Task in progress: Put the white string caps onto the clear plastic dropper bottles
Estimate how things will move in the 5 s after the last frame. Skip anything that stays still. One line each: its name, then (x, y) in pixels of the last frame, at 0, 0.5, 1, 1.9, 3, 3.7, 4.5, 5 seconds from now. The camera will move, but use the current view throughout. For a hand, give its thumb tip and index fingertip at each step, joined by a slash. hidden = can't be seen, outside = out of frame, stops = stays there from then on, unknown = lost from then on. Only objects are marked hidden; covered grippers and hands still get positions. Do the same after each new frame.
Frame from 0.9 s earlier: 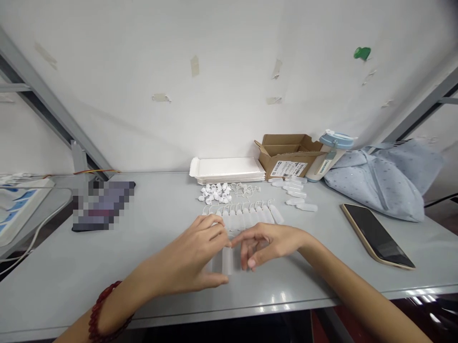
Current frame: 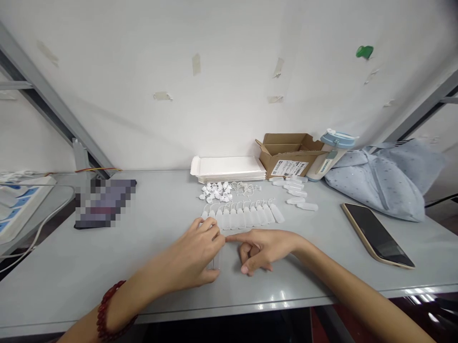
left hand: (215, 268)/(215, 259) (215, 265)/(217, 255) (221, 273)/(218, 257) (217, 239)/(214, 237) (224, 269)/(219, 249) (231, 182)/(233, 185) (240, 175)/(239, 178) (240, 169)/(241, 171)
right hand: (244, 276)/(221, 239) (240, 274)/(220, 235) (239, 274)/(219, 234) (240, 273)/(221, 237) (238, 258)/(226, 241) (280, 184)/(274, 179) (285, 186)/(277, 180) (286, 187)/(277, 182)

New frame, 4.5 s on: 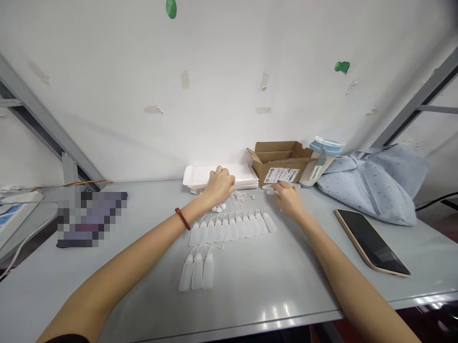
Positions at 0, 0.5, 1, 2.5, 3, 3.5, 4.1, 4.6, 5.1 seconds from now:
clear plastic dropper bottle: (273, 191) (272, 191) (271, 192) (227, 221) (225, 222) (227, 224) (227, 223) (230, 229) (228, 244)
white string cap: (232, 188) (229, 180) (230, 174) (220, 216) (220, 217) (222, 218) (223, 218) (230, 215) (229, 227)
left hand: (232, 184)/(232, 187) (231, 179)/(232, 181) (230, 171)/(232, 173) (222, 212)/(224, 217) (221, 214)/(227, 221) (226, 219)/(232, 222) (226, 220)/(227, 220) (229, 236)/(236, 215) (228, 253)/(234, 232)
right hand: (278, 194)/(270, 188) (279, 194)/(271, 190) (279, 197)/(269, 192) (231, 226)/(224, 214) (230, 227)/(222, 217) (229, 228)/(222, 219) (229, 227)/(226, 222) (230, 223)/(229, 217) (225, 231)/(228, 233)

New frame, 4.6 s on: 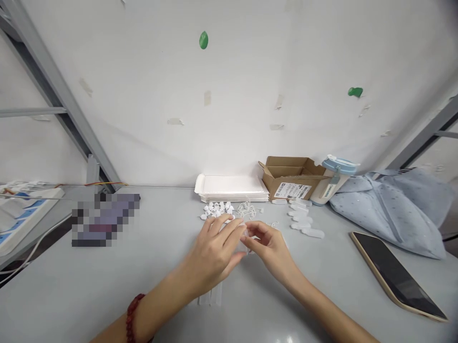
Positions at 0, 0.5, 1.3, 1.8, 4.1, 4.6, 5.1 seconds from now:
clear plastic dropper bottle: (243, 242) (241, 257) (230, 297) (227, 289) (227, 285) stops
white string cap: (243, 228) (241, 240) hidden hidden (228, 270) stops
left hand: (241, 249)/(249, 228) (239, 268)/(246, 246) (233, 314)/(236, 289) (226, 305)/(233, 281) unknown
right hand: (242, 236)/(241, 229) (238, 244)/(240, 246) (238, 295)/(241, 297) (237, 289)/(239, 292) (251, 249)/(254, 257) (259, 232)/(260, 239) (285, 204)/(275, 199)

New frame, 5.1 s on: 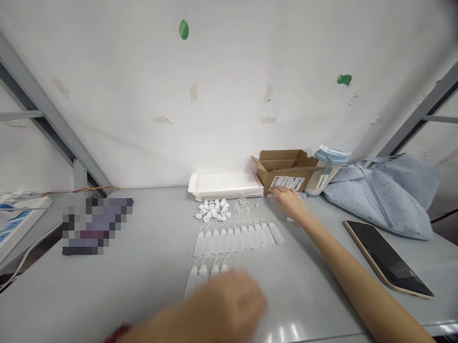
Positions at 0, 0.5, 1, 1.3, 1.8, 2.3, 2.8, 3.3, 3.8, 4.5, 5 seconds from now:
clear plastic dropper bottle: hidden (277, 197) (272, 200) (241, 217) (234, 229) (238, 227) (237, 229) (239, 229) (240, 232) (241, 236) (238, 295)
white string cap: hidden (242, 201) (231, 197) (221, 211) (227, 221) (230, 222) (232, 223) (234, 227) (235, 229) (242, 227) (238, 273)
left hand: (246, 273)/(251, 277) (237, 206)/(238, 210) (229, 197)/(233, 199) (216, 212)/(222, 214) (223, 220)/(229, 225) (226, 224)/(233, 228) (228, 228)/(235, 231) (230, 231)/(238, 231) (229, 232)/(239, 232) (240, 244)/(246, 228) (235, 313)/(244, 280)
right hand: (280, 198)/(271, 194) (282, 200)/(275, 200) (271, 200)/(266, 196) (244, 224)/(238, 215) (238, 236)/(232, 223) (238, 235)/(234, 220) (238, 237)/(235, 223) (239, 236)/(239, 224) (238, 234)/(241, 225) (237, 234)/(245, 231) (254, 285)/(250, 291)

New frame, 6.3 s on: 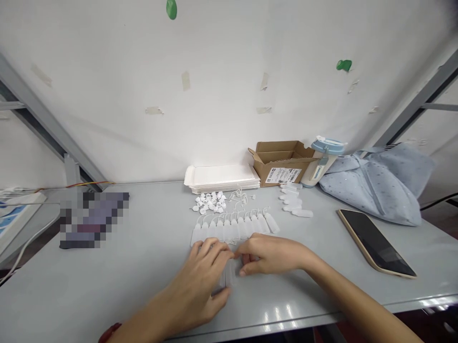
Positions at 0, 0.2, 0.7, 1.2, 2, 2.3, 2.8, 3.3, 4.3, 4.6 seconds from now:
clear plastic dropper bottle: hidden hidden hidden hidden hidden hidden (291, 189) (289, 188) (233, 222) (236, 221)
white string cap: hidden hidden hidden (253, 194) (239, 181) (228, 196) (206, 203) (212, 207) (225, 217) (230, 218)
left hand: (226, 286)/(236, 265) (225, 286)/(237, 264) (232, 225)/(232, 225) (253, 195)/(251, 200) (241, 178)/(242, 183) (229, 194)/(230, 199) (207, 202)/(206, 204) (212, 209)/(213, 210) (223, 220)/(229, 218) (226, 223)/(234, 218)
right hand: (242, 275)/(234, 268) (242, 275)/(233, 266) (261, 211)/(256, 213) (294, 187)/(286, 186) (298, 191)/(285, 186) (296, 190)/(285, 186) (287, 188)/(284, 187) (289, 185)/(284, 187) (234, 224)/(230, 216) (235, 223)/(233, 215)

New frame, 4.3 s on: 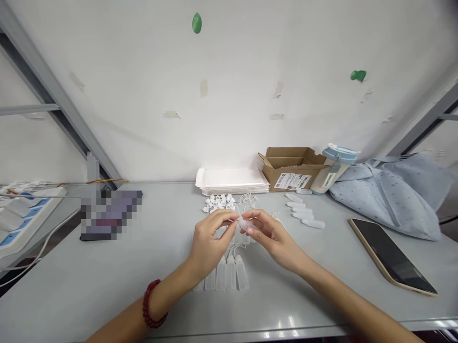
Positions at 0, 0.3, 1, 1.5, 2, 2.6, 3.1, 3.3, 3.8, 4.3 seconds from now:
clear plastic dropper bottle: (245, 225) (249, 224) (249, 221) (249, 230) (245, 227) (250, 246) (254, 276) stops
white string cap: (238, 219) (243, 220) (246, 218) (241, 227) (240, 221) (249, 231) hidden hidden hidden hidden
left hand: (236, 222)/(242, 221) (239, 226)/(246, 221) (238, 232)/(253, 224) (244, 227)/(245, 229) (237, 226)/(242, 221) (252, 256)/(257, 236) (260, 296)/(256, 270) (259, 294)/(253, 270) (260, 296)/(252, 271) (253, 290)/(249, 272)
right hand: (247, 227)/(243, 219) (248, 226)/(245, 218) (248, 225)/(249, 219) (248, 233)/(246, 227) (245, 231)/(245, 222) (248, 236)/(248, 239) (262, 266)/(267, 273) (260, 267)/(265, 273) (256, 269)/(261, 273) (256, 269)/(261, 273)

